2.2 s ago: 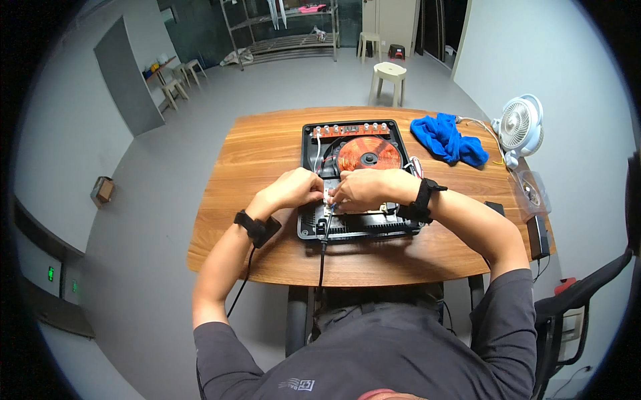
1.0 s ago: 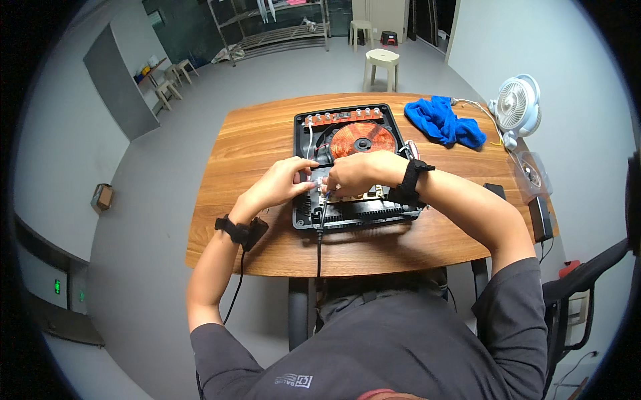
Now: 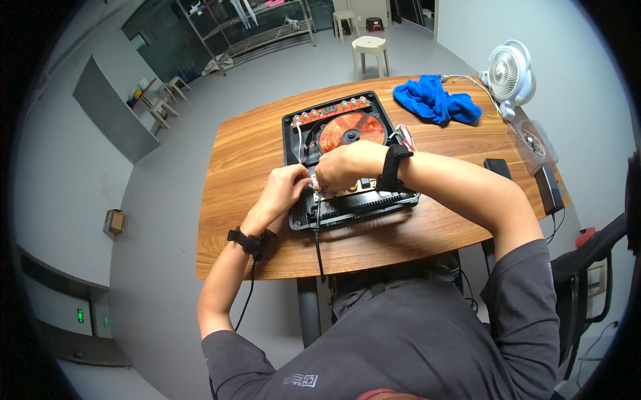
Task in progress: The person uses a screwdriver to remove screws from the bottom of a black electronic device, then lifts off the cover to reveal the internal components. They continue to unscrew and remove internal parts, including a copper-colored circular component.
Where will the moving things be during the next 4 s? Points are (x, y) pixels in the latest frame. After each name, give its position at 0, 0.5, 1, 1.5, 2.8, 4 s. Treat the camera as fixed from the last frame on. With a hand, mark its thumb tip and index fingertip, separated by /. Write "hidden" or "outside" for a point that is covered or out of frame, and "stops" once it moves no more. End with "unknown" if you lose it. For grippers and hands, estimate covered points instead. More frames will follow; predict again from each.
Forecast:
round copper induction coil: (352, 134) (352, 134) (352, 134) (348, 139) (340, 135) (292, 102)
circuit board with heatsink and power cord: (350, 188) (350, 188) (350, 188) (350, 182) (349, 177) (305, 159)
left hand: (310, 180)/(307, 177) (306, 178)/(303, 174) (310, 195)/(309, 187) (327, 205)/(317, 178) (326, 196)/(316, 175) (276, 190)/(262, 171)
right hand: (330, 191)/(337, 185) (330, 189)/(330, 185) (333, 192)/(328, 188) (357, 166)/(334, 123) (354, 123)/(359, 106) (326, 81)/(324, 80)

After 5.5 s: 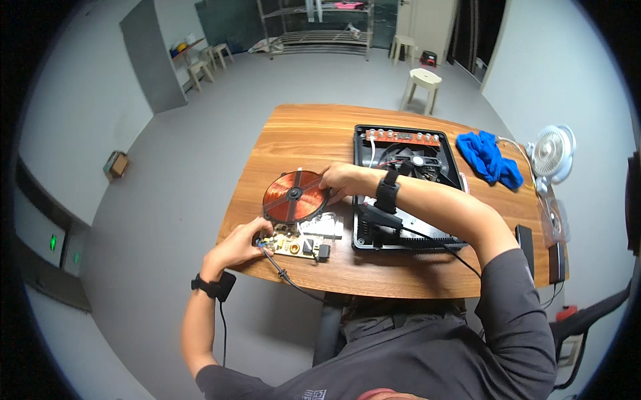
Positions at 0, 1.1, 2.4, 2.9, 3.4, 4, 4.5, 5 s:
round copper induction coil: (295, 196) (302, 199) (314, 205) stops
circuit board with heatsink and power cord: (298, 241) (291, 239) (313, 236) stops
red and black screwdriver: (464, 184) (464, 184) (461, 201) (485, 129) (466, 128) stops
left hand: (272, 254)/(270, 232) (250, 247)/(260, 233) (402, 172)/(402, 161) (406, 171)/(405, 158) (410, 173)/(410, 163) stops
right hand: (318, 186)/(314, 185) (315, 191)/(316, 188) (452, 191)/(461, 186) (478, 125)/(482, 108) (455, 133)/(463, 114) stops

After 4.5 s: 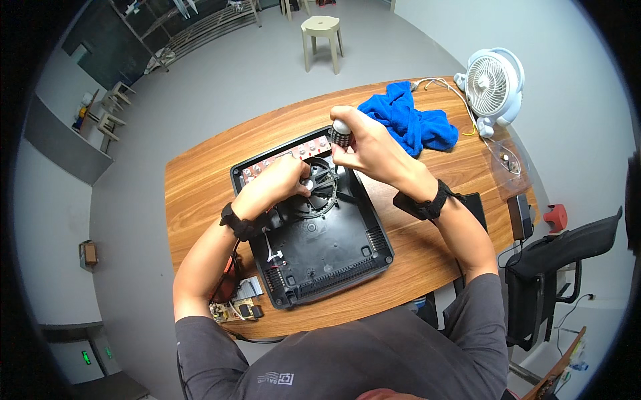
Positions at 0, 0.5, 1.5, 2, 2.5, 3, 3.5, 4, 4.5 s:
red and black screwdriver: (340, 144) (334, 147) (328, 148) (323, 153) (323, 149) (322, 149) (322, 147) stops
right hand: (333, 148)/(332, 117) (333, 152)/(333, 119) (327, 150)/(334, 125) (328, 145)/(330, 133) (324, 142)/(327, 124) (323, 151)/(329, 126) (319, 143)/(325, 122) (318, 142)/(322, 119) (321, 138)/(324, 114)

